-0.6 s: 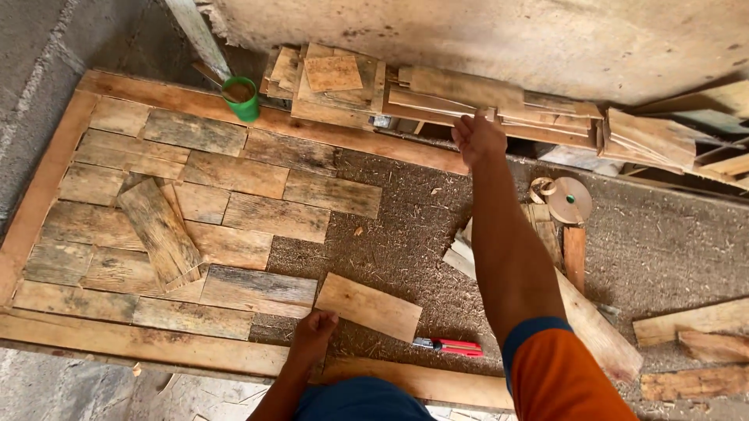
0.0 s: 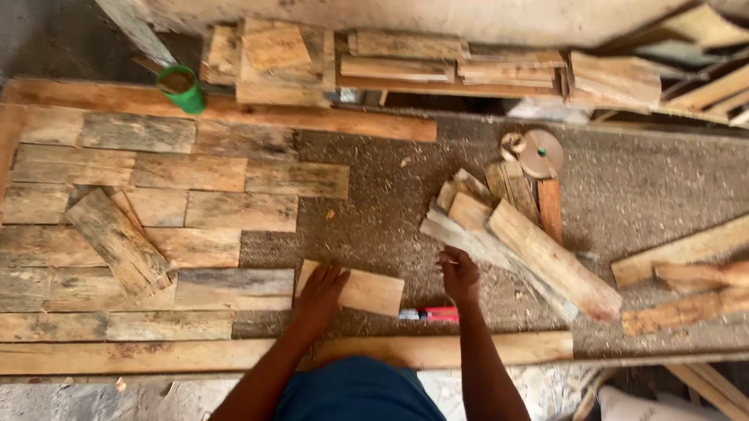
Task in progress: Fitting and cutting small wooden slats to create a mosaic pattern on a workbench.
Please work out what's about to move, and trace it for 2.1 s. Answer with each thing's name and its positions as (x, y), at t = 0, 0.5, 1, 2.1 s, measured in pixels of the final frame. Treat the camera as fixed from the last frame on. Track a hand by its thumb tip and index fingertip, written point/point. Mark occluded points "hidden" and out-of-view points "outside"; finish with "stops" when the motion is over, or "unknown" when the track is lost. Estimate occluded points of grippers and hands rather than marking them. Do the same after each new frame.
short pale rectangular wooden slat: (351, 288) (377, 279) (370, 285) (370, 285)
long wide pale wooden slat with a reddish end: (554, 261) (556, 259) (555, 272) (391, 245)
left hand: (337, 302)/(345, 271) (359, 285)/(375, 261) (355, 305)/(350, 273) (366, 293)/(369, 284)
right hand: (443, 258)/(445, 249) (534, 269)/(555, 246) (529, 266)/(548, 231) (394, 289)/(403, 264)

